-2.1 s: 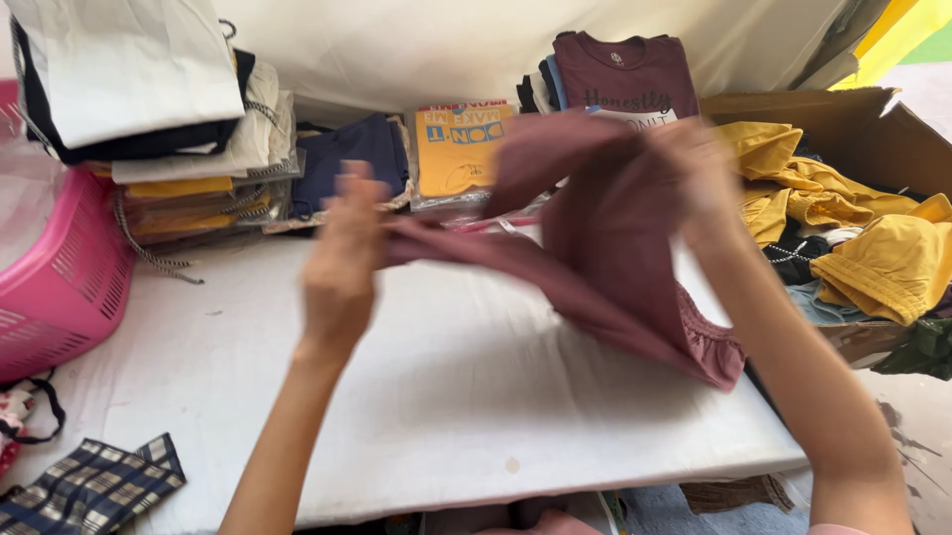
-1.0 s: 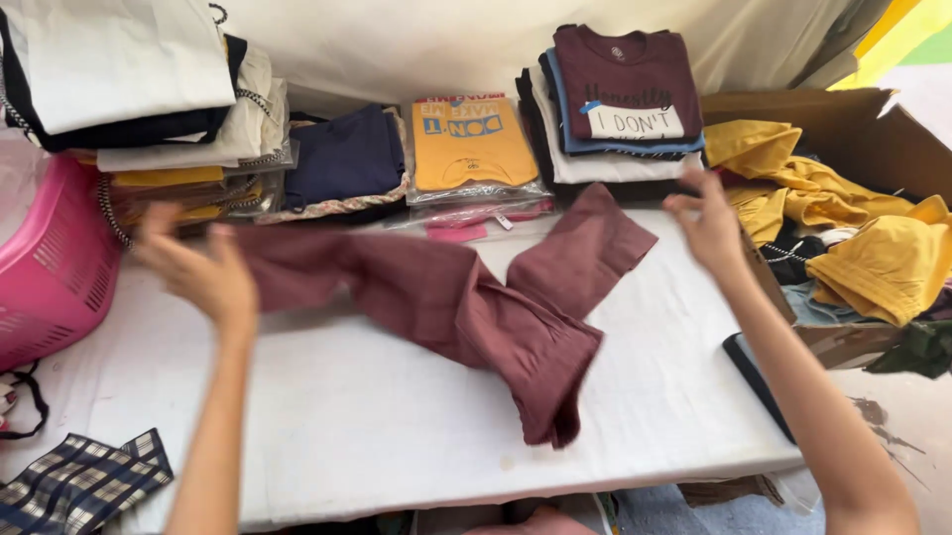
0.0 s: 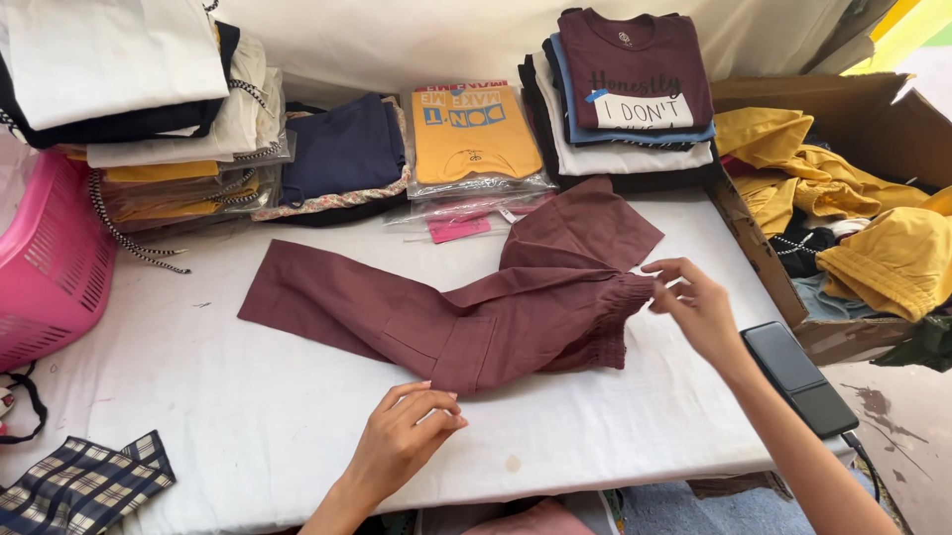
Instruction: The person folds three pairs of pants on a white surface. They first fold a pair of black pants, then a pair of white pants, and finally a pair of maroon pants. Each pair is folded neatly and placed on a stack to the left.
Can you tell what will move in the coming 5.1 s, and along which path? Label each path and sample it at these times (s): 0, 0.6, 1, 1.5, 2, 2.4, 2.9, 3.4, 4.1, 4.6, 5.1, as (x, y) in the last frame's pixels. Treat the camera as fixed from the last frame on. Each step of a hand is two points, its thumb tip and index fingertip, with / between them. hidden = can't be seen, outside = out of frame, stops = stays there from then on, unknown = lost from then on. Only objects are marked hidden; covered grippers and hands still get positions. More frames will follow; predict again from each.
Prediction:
maroon cargo pants: (483, 312) (493, 305) (514, 308) (527, 314) (532, 60) (521, 331) (520, 318) (537, 333) (534, 333) (505, 335) (516, 344)
left hand: (457, 421)/(451, 420) (406, 331)/(397, 323) (335, 300)/(304, 284) (325, 285)/(314, 275) (159, 132)/(134, 102) (297, 361)/(302, 347) (257, 361)/(241, 320) (333, 412)/(328, 400) (251, 358)/(240, 366) unknown
right hand: (648, 290)/(642, 275) (634, 300)/(647, 257) (695, 305)/(667, 299) (729, 321)/(697, 307) (923, 56)/(901, 37) (712, 323)/(689, 305) (713, 287)/(704, 251) (725, 301)/(714, 280) (723, 249)/(742, 249) (546, 262)/(541, 228) (585, 318)/(583, 303)

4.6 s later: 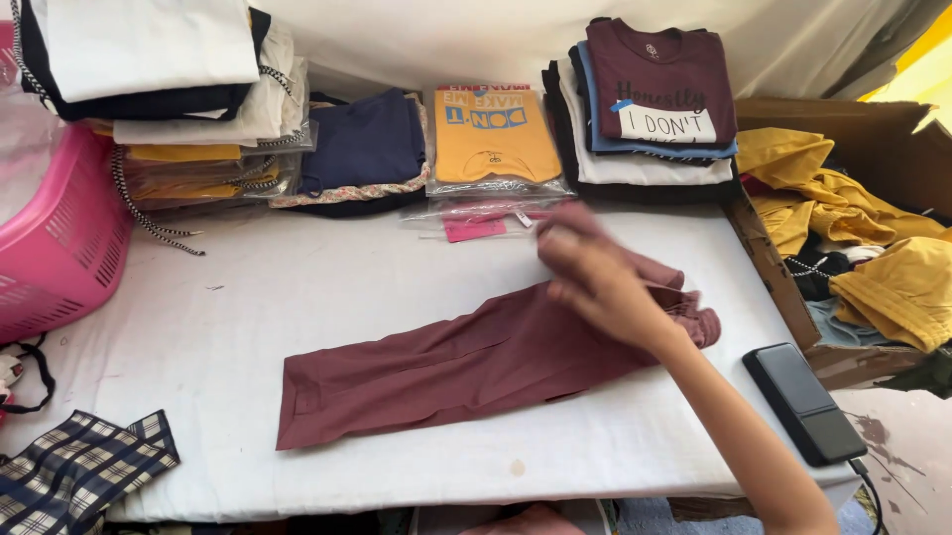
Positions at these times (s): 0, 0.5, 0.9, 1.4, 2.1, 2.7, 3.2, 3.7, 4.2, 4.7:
maroon cargo pants: (513, 349) (522, 358) (506, 362) (475, 350) (502, 336) (520, 333) (504, 346) (502, 341) (498, 349) (507, 328)
right hand: (562, 280)/(557, 246) (596, 337)/(593, 321) (567, 279)/(567, 260) (570, 320)/(568, 290) (634, 285)/(632, 257) (689, 241)/(689, 229) (679, 250)/(681, 234) (663, 267)/(671, 260) (649, 281)/(656, 280) (659, 230)/(682, 203)

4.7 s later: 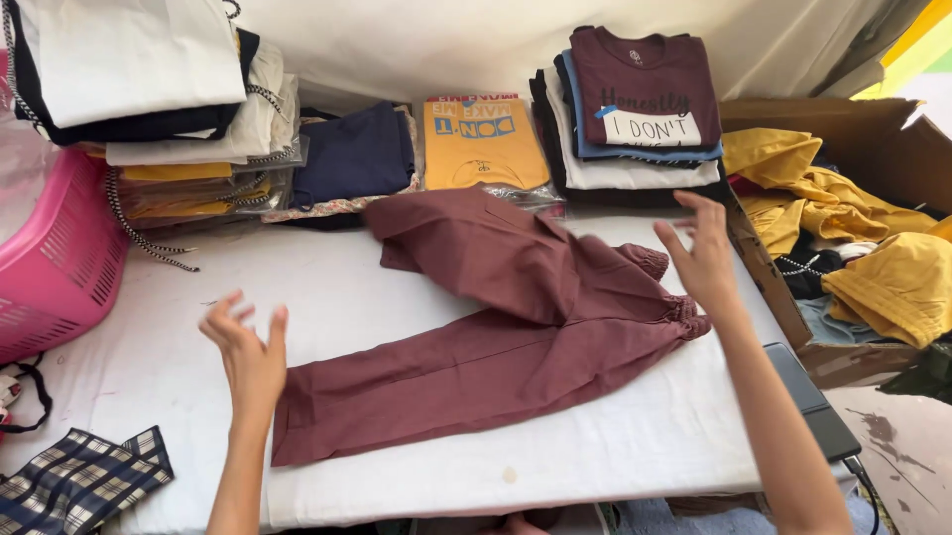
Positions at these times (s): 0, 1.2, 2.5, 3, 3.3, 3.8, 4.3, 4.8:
maroon cargo pants: (506, 327) (520, 325) (545, 322) (507, 272) (524, 106) (529, 288) stops
left hand: (280, 312)/(240, 297) (367, 455)/(352, 411) (409, 433)/(395, 423) (265, 260)/(256, 267) (225, 186)/(235, 171) (308, 399)/(340, 364) (431, 359)/(426, 320) (368, 375)/(338, 335)
right hand: (654, 227)/(677, 200) (671, 391)/(659, 350) (765, 298)/(741, 277) (747, 181)/(740, 168) (853, 114)/(838, 94) (710, 332)/(687, 316) (588, 304)/(571, 276) (540, 331)/(541, 289)

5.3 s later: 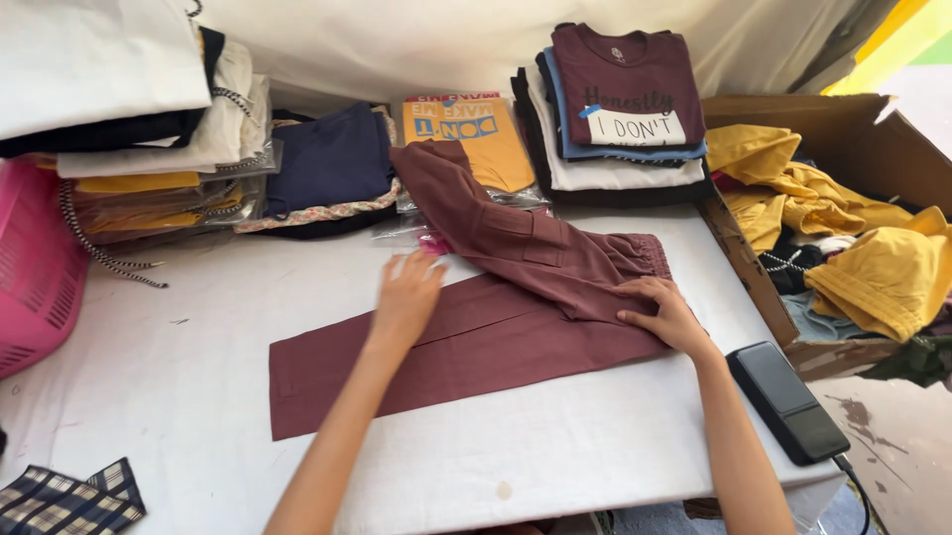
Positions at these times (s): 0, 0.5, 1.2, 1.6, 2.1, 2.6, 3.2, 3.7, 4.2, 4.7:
maroon cargo pants: (498, 297) (496, 312) (483, 320) (481, 328) (490, 328) (492, 325) (490, 330) (482, 333) (494, 331) (494, 327)
left hand: (432, 285)/(438, 265) (467, 272)/(471, 263) (399, 325)/(377, 313) (267, 375)/(246, 364) (269, 373)/(262, 379) (266, 321)/(243, 319) (283, 394)/(268, 408) (328, 425)/(300, 405) (315, 336)/(313, 330) (348, 360)/(325, 342)
right hand: (619, 317)/(617, 293) (639, 310)/(633, 293) (664, 305)/(657, 296) (652, 331)/(640, 315) (648, 320)/(636, 303) (640, 324)/(632, 308) (643, 336)/(637, 323) (658, 319)/(655, 303) (619, 256)/(614, 227) (617, 310)/(630, 264)

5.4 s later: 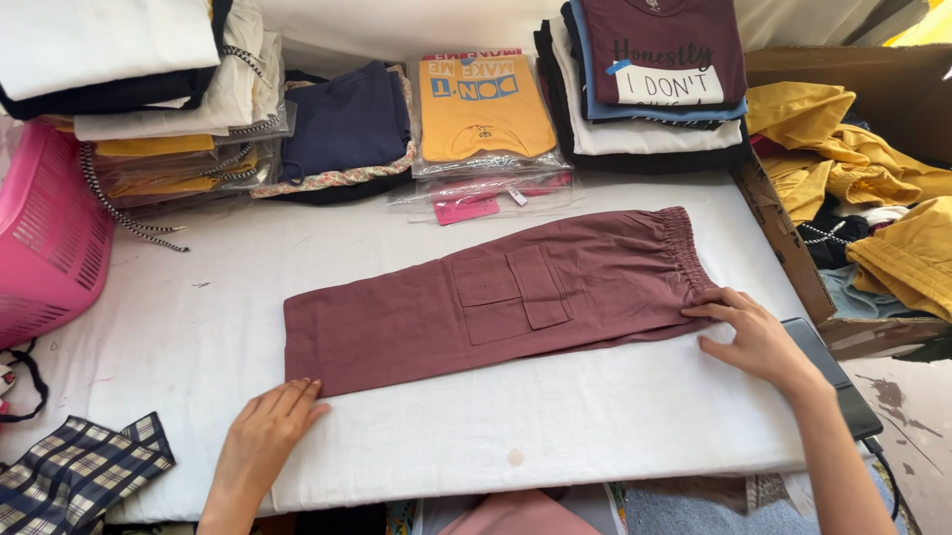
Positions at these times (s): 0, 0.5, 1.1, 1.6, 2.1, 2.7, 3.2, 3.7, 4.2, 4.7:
maroon cargo pants: (506, 300) (522, 278) (537, 200) (511, 287) (513, 296) (513, 296) (521, 297) (524, 294) (519, 303) (519, 303)
left hand: (312, 415)/(316, 383) (263, 351)/(254, 347) (258, 267)/(247, 254) (287, 368)/(301, 352) (415, 312)/(403, 278) (326, 297)/(285, 276) (346, 292)/(309, 258) (364, 279)/(320, 242) (380, 327)/(351, 286) (366, 344)/(320, 303)
right hand: (701, 335)/(692, 312) (765, 245)/(760, 240) (831, 164)/(823, 154) (726, 303)/(722, 294) (617, 267)/(606, 231) (583, 272)/(590, 237) (563, 281)/(555, 267) (561, 283)/(559, 256) (606, 246)/(628, 214) (593, 276)/(610, 232)

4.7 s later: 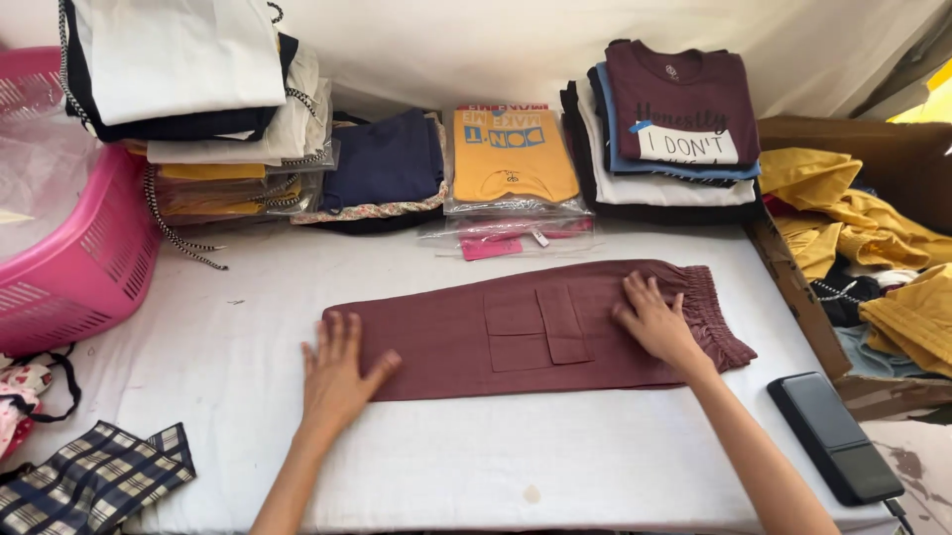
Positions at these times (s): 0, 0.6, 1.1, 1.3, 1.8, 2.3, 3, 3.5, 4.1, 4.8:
maroon cargo pants: (535, 331) (532, 329) (580, 322) (584, 325) (578, 323) (546, 331) (563, 328) (527, 325) (545, 242) (532, 328)
left hand: (389, 358)/(349, 315) (353, 342)/(306, 313) (505, 316)/(481, 279) (478, 351)/(466, 305) (401, 311)/(402, 305) (336, 309)/(334, 325) (374, 312)/(362, 291) (371, 313)/(362, 287) (322, 265)/(315, 260) (450, 359)/(442, 312)
right hand: (612, 309)/(630, 268) (529, 339)/(551, 291) (557, 313)/(545, 293) (545, 328)/(541, 302) (474, 324)/(485, 286) (389, 330)/(390, 311) (405, 311)/(410, 281) (653, 279)/(625, 244) (791, 234)/(794, 213) (574, 333)/(594, 280)

